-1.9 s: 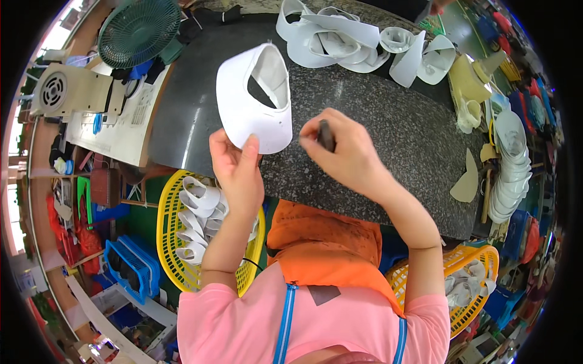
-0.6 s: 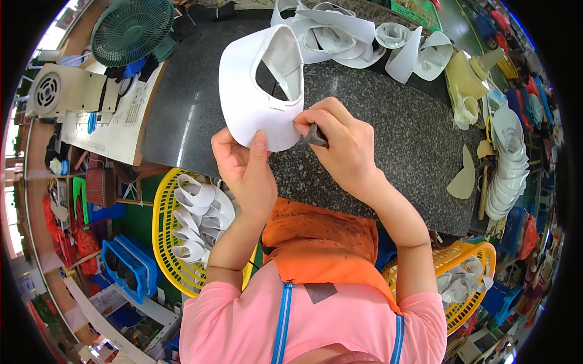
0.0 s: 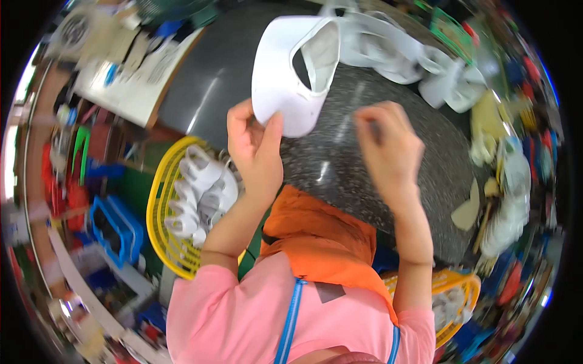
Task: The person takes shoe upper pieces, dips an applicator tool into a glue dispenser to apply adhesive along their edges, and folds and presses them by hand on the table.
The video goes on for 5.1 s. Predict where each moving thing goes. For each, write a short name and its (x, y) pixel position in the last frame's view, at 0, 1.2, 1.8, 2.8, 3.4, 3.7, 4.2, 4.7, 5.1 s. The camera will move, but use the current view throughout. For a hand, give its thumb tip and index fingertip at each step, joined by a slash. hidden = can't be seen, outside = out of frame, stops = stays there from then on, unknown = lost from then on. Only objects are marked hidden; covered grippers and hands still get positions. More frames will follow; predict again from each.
dark flat glue brush: (374, 130) (311, 184) (358, 159) (437, 174) (437, 188) (439, 188) (487, 182) (491, 150) (491, 154)
white shoe upper: (293, 76) (238, 113) (185, 121) (204, 232) (186, 215) hidden hidden hidden hidden
white shoe upper: (392, 38) (392, 38) (392, 38) (392, 38) (392, 38) (392, 38) (399, 21) (372, 133) (377, 103)
white shoe upper: (360, 45) (360, 45) (360, 45) (360, 45) (360, 45) (360, 45) (360, 50) (353, 79) (353, 79)
left hand: (277, 116)/(258, 102) (237, 184)/(208, 170) (184, 171)/(159, 163) (202, 247)/(200, 241) (181, 233)/(184, 235) (230, 92)/(220, 72) (376, 24)/(385, 10) (344, 151)/(354, 142) (359, 139)/(374, 133)
right hand: (364, 127)/(366, 118) (299, 169)/(286, 156) (345, 146)/(334, 142) (427, 147)/(435, 156) (442, 164)/(440, 165) (458, 182)/(456, 170) (496, 179)/(494, 174) (491, 148)/(494, 148) (493, 158)/(497, 152)

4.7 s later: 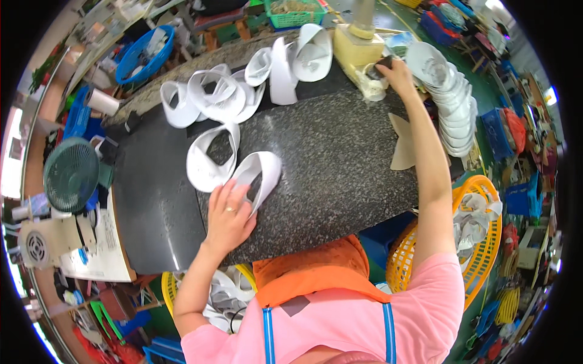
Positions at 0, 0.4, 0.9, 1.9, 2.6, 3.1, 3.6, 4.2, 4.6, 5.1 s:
dark flat glue brush: (380, 66) (378, 73) (327, 140) (255, 188) (232, 222) (313, 112) (244, 196) (286, 195) (298, 178) (270, 185)
white shoe upper: (256, 180) (236, 158) (261, 187) (261, 195) (269, 193) (267, 193) (264, 195) (262, 193) (249, 183) (236, 170)
left hand: (248, 212)/(245, 203) (248, 196)/(252, 184) (255, 223)/(256, 210) (257, 229)/(257, 219) (256, 228)/(257, 222) (257, 231)/(255, 219) (260, 232)/(258, 222) (258, 230)/(258, 221) (230, 208)/(228, 203) (216, 160)/(219, 148)
right hand: (377, 66)/(380, 62) (382, 74)/(381, 65) (332, 130)/(321, 125) (259, 190)/(255, 185) (243, 208)/(233, 206) (298, 102)/(301, 88) (243, 198)/(240, 190) (294, 194)/(285, 193) (303, 184)/(296, 173) (281, 187)/(269, 181)

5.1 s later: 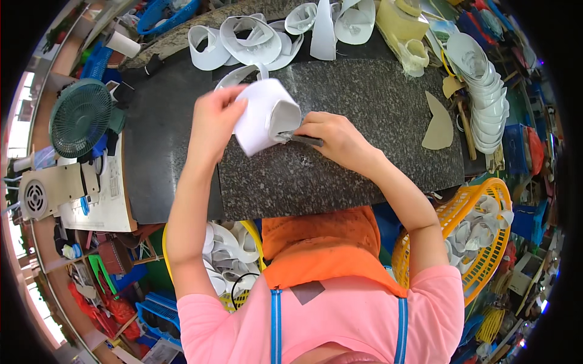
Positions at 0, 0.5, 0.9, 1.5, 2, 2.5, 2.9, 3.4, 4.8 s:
dark flat glue brush: (299, 138) (305, 79) (383, 68) (343, 101) (373, 65) (298, 92) (306, 117) (353, 95) (374, 122)
white shoe upper: (266, 116) (286, 94) (281, 80) (305, 104) (281, 98) (273, 97) (259, 91) (162, 153) (232, 257)
left hand: (245, 102)/(249, 91) (282, 59)/(284, 58) (271, 53)/(276, 47) (306, 145)/(310, 135) (257, 119)/(258, 105) (254, 110)/(253, 93) (232, 98)/(231, 83) (145, 197)/(139, 181) (215, 270)/(212, 267)
right hand: (310, 142)/(299, 133) (308, 96)/(307, 89) (384, 72)/(390, 51) (342, 96)/(342, 80) (376, 63)/(375, 49) (307, 90)/(303, 78) (314, 121)/(301, 112) (356, 101)/(354, 92) (377, 126)/(378, 116)

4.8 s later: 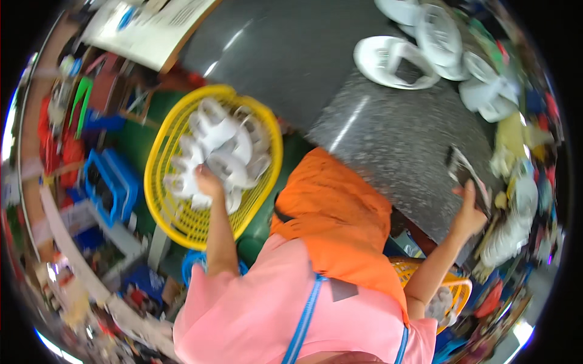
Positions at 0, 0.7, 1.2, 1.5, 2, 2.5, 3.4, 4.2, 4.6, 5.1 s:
dark flat glue brush: (467, 177) (510, 175) (509, 188) (415, 109) (409, 121) (480, 126) (406, 81) (415, 90) (511, 166) (491, 153)
white shoe upper: (394, 63) (407, 64) (412, 101) (402, 98) (402, 99) (412, 80) (382, 48) (404, 67) (379, 79) (372, 67)
left hand: (203, 171)/(201, 166) (367, 55)/(386, 55) (379, 120)/(395, 115) (371, 126)/(384, 120) (369, 129)/(381, 121) (371, 96)/(378, 91) (376, 22)/(386, 22) (390, 37)/(404, 34) (379, 35)/(398, 29) (399, 40)/(403, 38)
right hand: (468, 183)/(471, 176) (513, 176)/(513, 177) (513, 187)/(518, 188) (424, 113)/(421, 104) (415, 132)/(409, 117) (474, 127)/(476, 113) (404, 86)/(403, 81) (416, 95)/(414, 92) (508, 163)/(509, 163) (495, 156)/(496, 151)

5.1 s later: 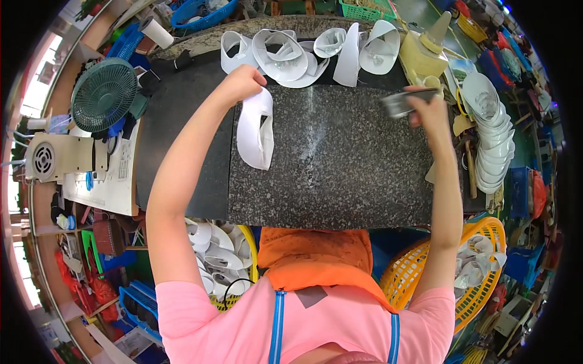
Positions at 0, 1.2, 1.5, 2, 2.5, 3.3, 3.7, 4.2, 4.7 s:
dark flat glue brush: (406, 101) (354, 123) (279, 129) (341, 97) (436, 86) (265, 110) (281, 145) (340, 129) (351, 143)
white shoe upper: (256, 127) (262, 139) (262, 141) (235, 149) (251, 134) (250, 148) (229, 154) (172, 280) (231, 234)
left hand: (257, 90)/(262, 82) (275, 181)/(283, 166) (279, 180)/(282, 168) (221, 177)/(216, 163) (224, 168)/(220, 157) (234, 166)/(231, 156) (211, 175)/(208, 161) (168, 281)/(164, 278) (235, 254)/(231, 251)
right hand: (411, 99)/(411, 92) (356, 116)/(350, 108) (279, 130)/(280, 123) (345, 94)/(343, 83) (437, 85)/(444, 87) (267, 111)/(265, 106) (296, 151)/(282, 140) (346, 129)/(342, 120) (354, 143)/(353, 134)

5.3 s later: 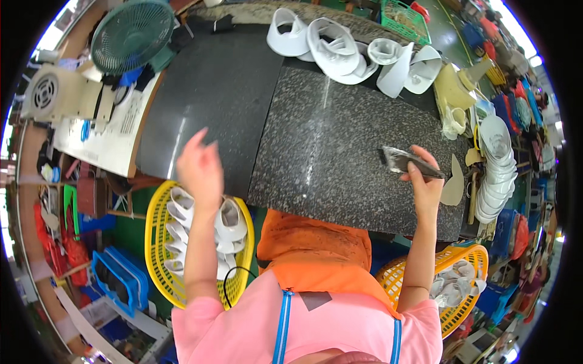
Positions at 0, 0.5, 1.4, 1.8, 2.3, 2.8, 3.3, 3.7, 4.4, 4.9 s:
dark flat glue brush: (410, 163) (435, 169) (370, 145) (398, 145) (441, 127) (436, 134) (433, 137) (433, 138) (431, 127) (431, 128)
white shoe upper: (287, 33) (272, 30) (325, 139) (347, 133) (320, 83) hidden hidden hidden (289, 54) (289, 56)
left hand: (214, 149)/(210, 141) (277, 40)/(271, 19) (294, 137)/(318, 130) (319, 122)/(330, 116) (293, 98)/(297, 90) (266, 82)/(261, 71) (291, 80)/(286, 71) (294, 79)/(291, 70) (286, 79)/(286, 72) (283, 79)/(285, 71)
right hand: (410, 165)/(412, 149) (433, 172)/(434, 161) (364, 155)/(357, 141) (391, 157)/(395, 153) (438, 129)/(435, 128) (444, 128)/(438, 119) (444, 130)/(433, 120) (440, 129)/(431, 123) (430, 127)/(433, 121) (432, 129)/(435, 124)

